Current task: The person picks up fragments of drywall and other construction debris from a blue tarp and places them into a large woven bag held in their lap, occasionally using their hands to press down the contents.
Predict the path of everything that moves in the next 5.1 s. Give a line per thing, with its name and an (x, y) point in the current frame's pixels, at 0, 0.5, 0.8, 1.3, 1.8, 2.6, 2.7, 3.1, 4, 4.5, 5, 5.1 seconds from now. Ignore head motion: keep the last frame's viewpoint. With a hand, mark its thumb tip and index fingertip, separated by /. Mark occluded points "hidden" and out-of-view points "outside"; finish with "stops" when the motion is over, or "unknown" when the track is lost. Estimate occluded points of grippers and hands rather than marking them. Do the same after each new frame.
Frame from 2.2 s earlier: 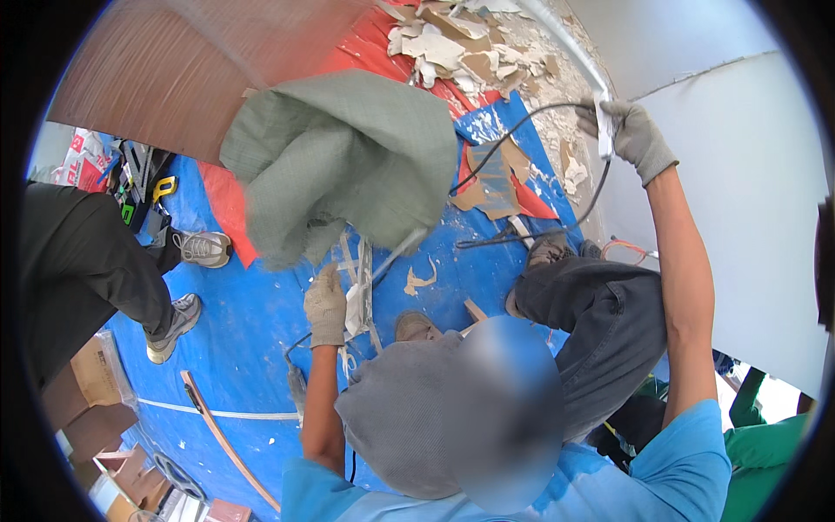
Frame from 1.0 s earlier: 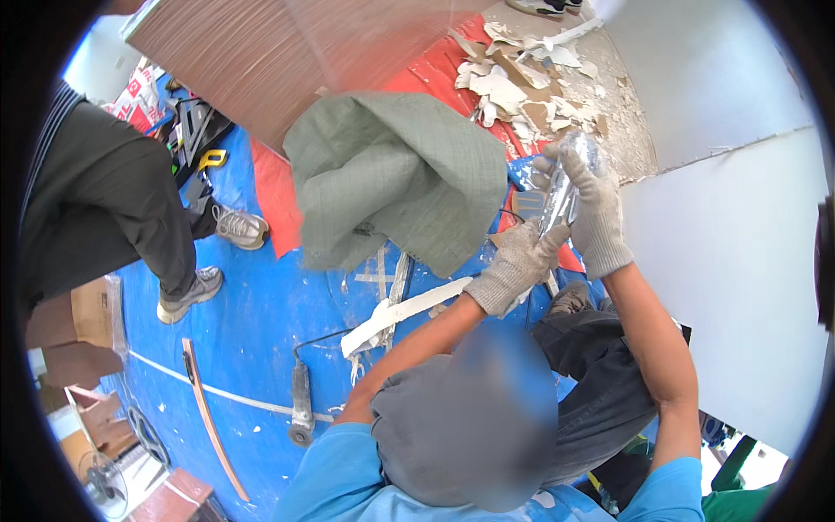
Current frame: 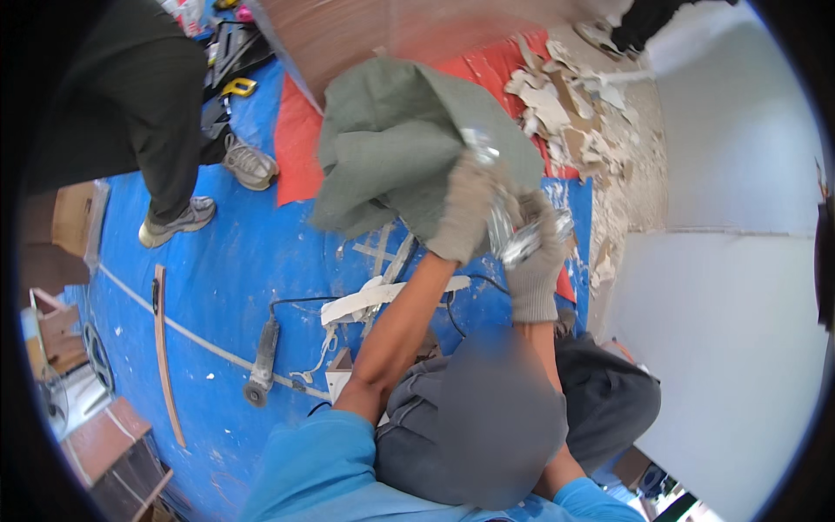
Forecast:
green woven sack: (411, 150) (428, 154) (439, 154) (463, 138) (478, 169) (502, 154) (498, 147) (495, 144) (438, 123) (410, 119) (490, 121) (465, 101)
shiny metal strip: (511, 215) (460, 245) (520, 184) (622, 231) (606, 194) (704, 191) (694, 186) (556, 147) (499, 128) (454, 116) hidden hidden
left hand: (498, 160)/(490, 149) (426, 243)/(420, 230) (377, 197)/(349, 165) (553, 83)/(532, 82) (565, 134)/(552, 148) (538, 75)/(544, 96) (529, 73)/(540, 91) (546, 79)/(559, 99) (370, 2)/(422, 14) (317, 9)/(371, 11) (293, 63)/(302, 68) (262, 63)/(266, 44)
right hand: (553, 209)/(534, 193) (453, 259)/(453, 247) (514, 189)/(519, 185) (628, 256)/(616, 227) (617, 206)/(620, 190) (701, 188)/(692, 175) (701, 194)/(688, 180) (576, 167)/(576, 163) (567, 110)/(564, 85) (555, 134)/(548, 125) unknown

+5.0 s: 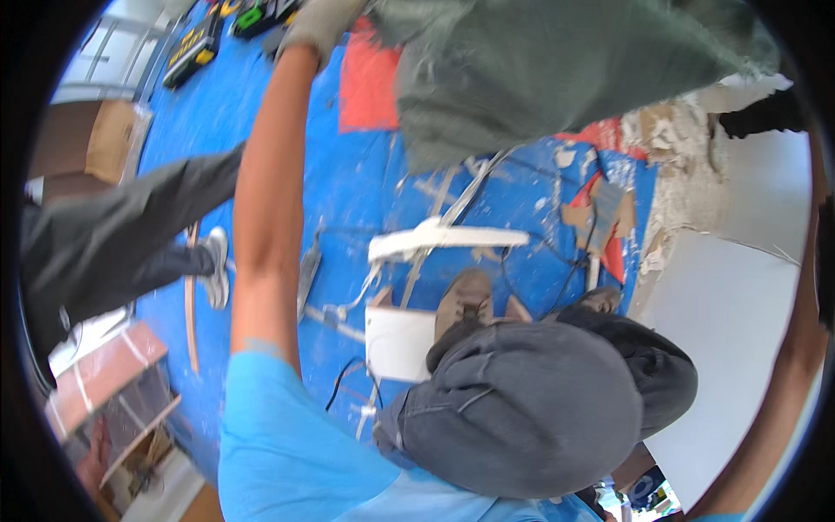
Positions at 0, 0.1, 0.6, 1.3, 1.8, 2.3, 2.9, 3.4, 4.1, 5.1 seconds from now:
green woven sack: (548, 72) (535, 32) hidden hidden outside (532, 42) (396, 96) (346, 34) stops
long white corner bead with drywall paper: (441, 236) (441, 236) (441, 236) (441, 236) (441, 236) (441, 236) (441, 236) (431, 237) (440, 261) (130, 332)
left hand: outside outside (510, 30)/(502, 6) (535, 56)/(550, 9) outside outside (423, 80)/(428, 77) (416, 249)/(407, 219) (388, 274)/(388, 261) (193, 279)/(172, 244)

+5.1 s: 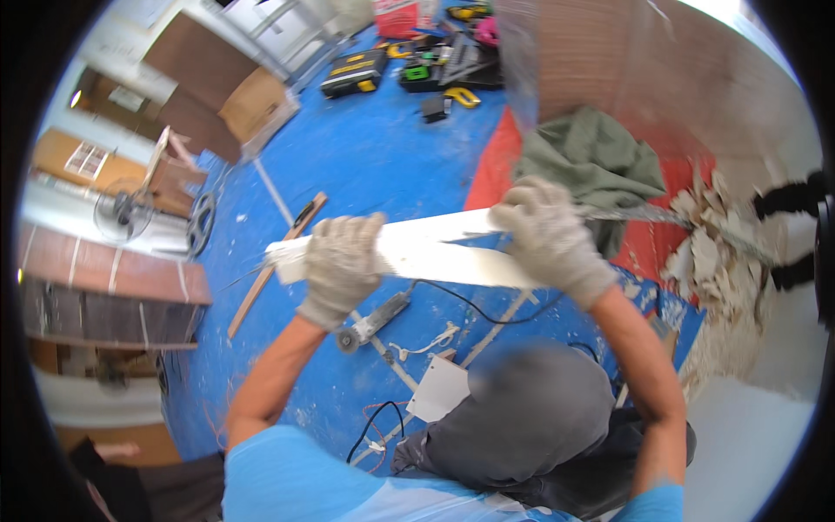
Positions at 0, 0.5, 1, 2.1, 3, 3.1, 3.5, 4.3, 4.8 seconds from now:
long white corner bead with drywall paper: (431, 241) (495, 153) (577, 98) (473, 114) (421, 155) (411, 149) (535, 126) (536, 147) (571, 234)
left hand: (373, 247)/(382, 215) (429, 191)/(417, 193) (510, 169)/(507, 157) (503, 160)/(516, 152) (421, 204)/(418, 191) (413, 188)/(413, 166) (540, 163)/(540, 123) (544, 139)/(541, 145) (500, 214)/(497, 201)
right hand: (513, 240)/(505, 210) (572, 142)/(575, 129) (633, 147)/(613, 95) (580, 140)/(569, 144) (594, 219)/(604, 181) (599, 236)/(610, 196) (566, 290)/(561, 273) (597, 303)/(593, 275) (630, 285)/(619, 244)

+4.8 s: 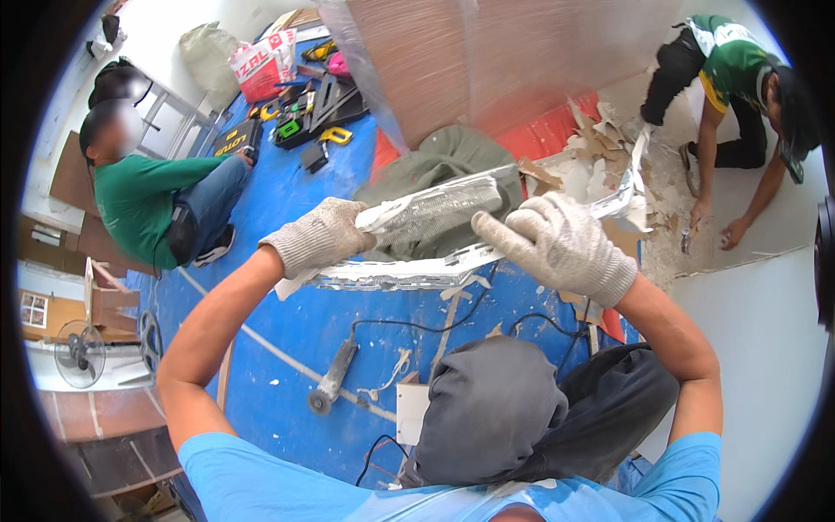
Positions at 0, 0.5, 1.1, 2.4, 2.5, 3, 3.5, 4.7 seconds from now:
long white corner bead with drywall paper: (437, 235) (465, 224) (443, 205) (420, 274) (428, 279) (457, 288) (474, 265) (417, 190)
left hand: (376, 242)/(373, 230) (405, 309)/(400, 309) (426, 280)/(430, 259) (381, 325)/(378, 300) (369, 330)/(377, 302) (413, 370)/(423, 325) (405, 347)/(430, 314) (374, 253)/(377, 244)
right hand: (516, 255)/(483, 224) (555, 172)/(546, 119) (539, 143)/(528, 128) (513, 200)/(503, 178) (513, 200)/(505, 180) (544, 222)/(537, 197) (549, 140)/(535, 118) (531, 191)/(544, 202)

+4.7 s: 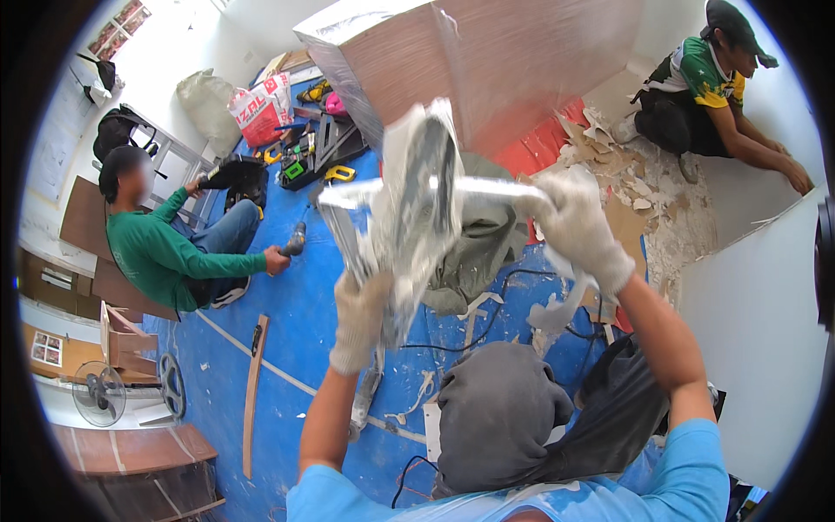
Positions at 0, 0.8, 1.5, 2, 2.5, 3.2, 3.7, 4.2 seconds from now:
long white corner bead with drywall paper: (420, 215) (402, 142) (383, 148) (386, 135) (385, 164) (379, 224) (472, 232) (499, 245)
left hand: (387, 278)/(390, 269) (440, 149)/(410, 133) (388, 153)/(386, 132) (357, 145)/(381, 106) (358, 129)/(360, 108) (334, 236)/(345, 197) (472, 315)/(470, 270) (453, 313)/(464, 243)
right hand: (520, 202)/(535, 210) (427, 119)/(438, 109) (402, 211)/(405, 95) (424, 165)/(411, 102) (448, 169)/(451, 126) (557, 186)/(548, 189) (505, 183)/(511, 197) (566, 137)/(544, 125)

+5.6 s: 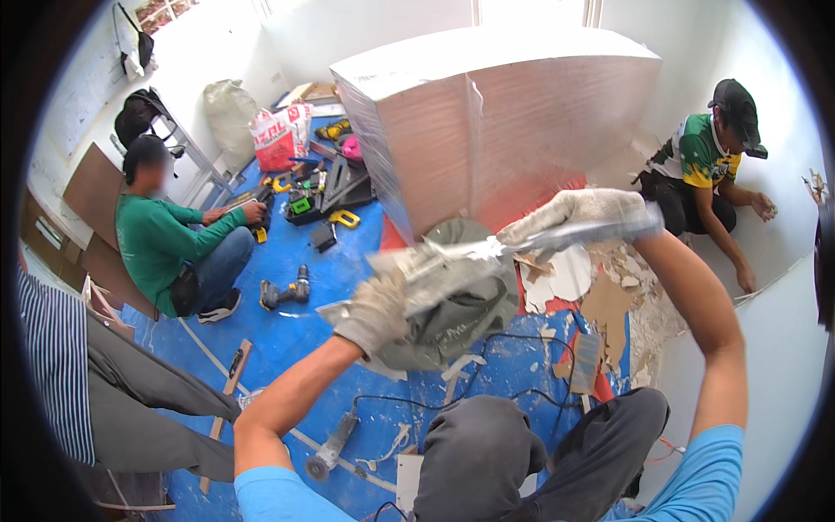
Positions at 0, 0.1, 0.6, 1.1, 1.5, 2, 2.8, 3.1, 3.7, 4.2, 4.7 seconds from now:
green woven sack: (450, 313) (450, 313) (450, 313) (450, 313) (450, 313) (450, 313) (450, 313) (450, 313) (450, 313) (450, 313) (471, 296)
long white corner bead with drywall paper: (470, 261) (470, 264) (469, 244) (445, 226) (504, 214) (597, 178) (574, 289) (566, 344) (635, 287) (638, 296) (582, 315)
left hand: (400, 311)/(396, 274) (389, 291)/(384, 255) (412, 272)/(393, 246) (465, 290)/(459, 259) (494, 246)/(493, 248) (518, 273)/(527, 288) (568, 226)/(586, 246) (562, 277)/(572, 270) (606, 346)/(617, 337) (614, 338)/(630, 316) (476, 334)/(460, 314)
right hand: (552, 258)/(515, 240) (558, 278)/(524, 269) (561, 325)/(573, 317) (486, 307)/(510, 252) (515, 249)/(503, 231) (654, 142)/(642, 125) (612, 366)/(608, 333) (596, 398)/(595, 377) (642, 335)/(630, 313) (649, 320)/(643, 317) (594, 354)/(606, 342)

